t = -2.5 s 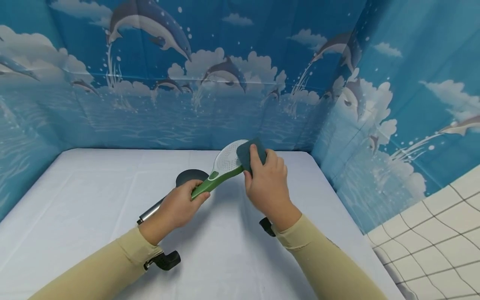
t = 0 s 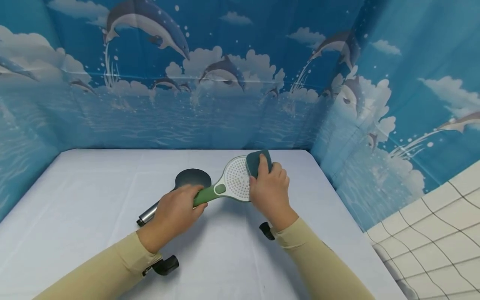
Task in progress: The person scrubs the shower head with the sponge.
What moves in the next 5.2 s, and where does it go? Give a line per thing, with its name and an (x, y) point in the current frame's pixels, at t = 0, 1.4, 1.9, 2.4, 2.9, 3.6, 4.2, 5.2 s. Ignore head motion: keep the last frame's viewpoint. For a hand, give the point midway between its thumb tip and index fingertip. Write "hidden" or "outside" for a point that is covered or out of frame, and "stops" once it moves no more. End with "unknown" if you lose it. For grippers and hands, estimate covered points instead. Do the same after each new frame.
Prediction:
green and white shower head: (225, 187) (225, 188) (225, 190) (220, 193) (218, 196) (224, 188) (225, 185) (230, 176)
dark teal sponge: (258, 163) (242, 163) (241, 164) (228, 170) (226, 175) (238, 165) (252, 160) (213, 182)
right hand: (260, 168) (248, 166) (248, 167) (236, 173) (235, 177) (245, 167) (255, 162) (219, 187)

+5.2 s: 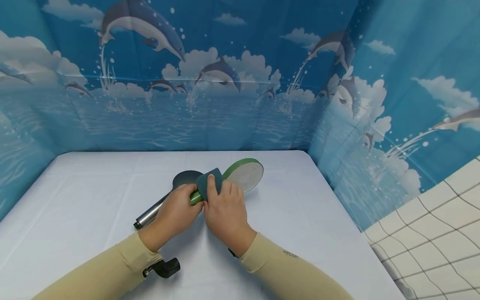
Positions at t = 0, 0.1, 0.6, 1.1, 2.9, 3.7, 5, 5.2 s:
green and white shower head: (227, 177) (226, 178) (225, 178) (228, 171) (212, 185) (217, 177) (210, 185) (216, 176)
dark teal sponge: (209, 183) (209, 185) (207, 186) (213, 178) (224, 168) (250, 156) (247, 162) (246, 163)
left hand: (209, 197) (209, 198) (208, 199) (208, 195) (214, 189) (210, 188) stops
right hand: (215, 188) (215, 189) (213, 190) (219, 183) (235, 169) (250, 159) unknown

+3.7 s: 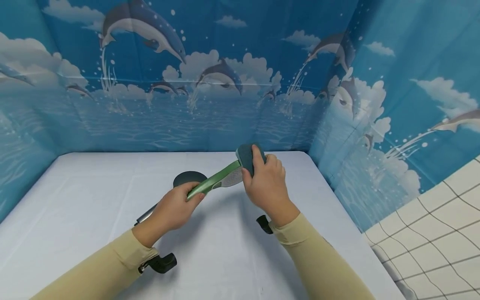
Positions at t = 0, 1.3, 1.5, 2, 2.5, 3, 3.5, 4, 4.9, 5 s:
green and white shower head: (217, 178) (211, 186) (217, 177) (217, 181) (218, 183) (219, 185) (220, 188) (222, 190) stops
dark teal sponge: (251, 157) (248, 163) (247, 164) (243, 168) (244, 168) (245, 169) (243, 170) (250, 168) (231, 173) (246, 167)
left hand: (211, 189) (213, 188) (211, 188) (211, 191) (210, 194) (208, 199) (211, 201) stops

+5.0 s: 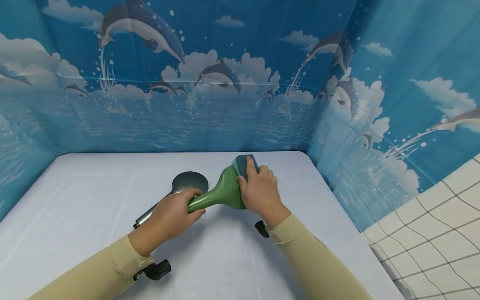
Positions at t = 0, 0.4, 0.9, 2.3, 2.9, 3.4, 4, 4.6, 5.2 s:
green and white shower head: (221, 192) (215, 195) (214, 200) (220, 191) (211, 193) (216, 193) (219, 186) (215, 183) (214, 182)
dark teal sponge: (245, 167) (224, 174) (222, 176) (235, 165) (231, 168) (228, 170) (238, 165) (246, 166) (238, 172)
right hand: (248, 169) (232, 176) (230, 178) (238, 169) unknown

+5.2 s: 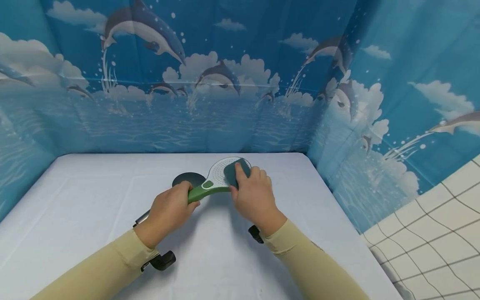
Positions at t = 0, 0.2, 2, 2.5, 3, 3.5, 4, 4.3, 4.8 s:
green and white shower head: (213, 182) (214, 184) (211, 191) (215, 191) (211, 183) (209, 188) (206, 200) (203, 202) (200, 200)
dark teal sponge: (237, 172) (229, 175) (249, 165) (245, 168) (241, 171) (256, 172) (256, 175) (254, 179) (250, 181)
left hand: (203, 199) (206, 198) (197, 200) (203, 201) (202, 200) (203, 207) (199, 218) (196, 221) (195, 224)
right hand: (240, 176) (236, 177) (251, 166) unknown

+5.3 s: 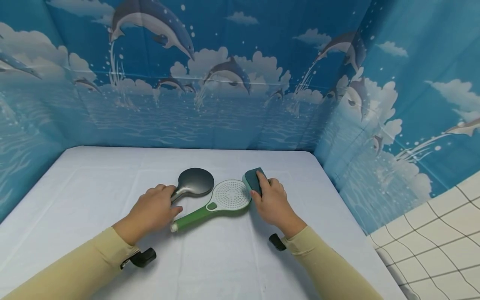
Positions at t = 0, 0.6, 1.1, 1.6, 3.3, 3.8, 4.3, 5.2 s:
dark teal sponge: (255, 181) (253, 182) (252, 182) (252, 180) (216, 182) (223, 176) (226, 173) hidden
grey metallic shower head: (184, 187) (184, 187) (184, 185) (188, 178) (239, 175) (243, 168) (246, 169) (241, 173)
left hand: (186, 199) (179, 202) (178, 196) (180, 191) (208, 196) (207, 201) (212, 205) (210, 201)
right hand: (262, 181) (261, 182) (261, 184) (260, 180) (228, 180) (234, 175) (237, 173) unknown

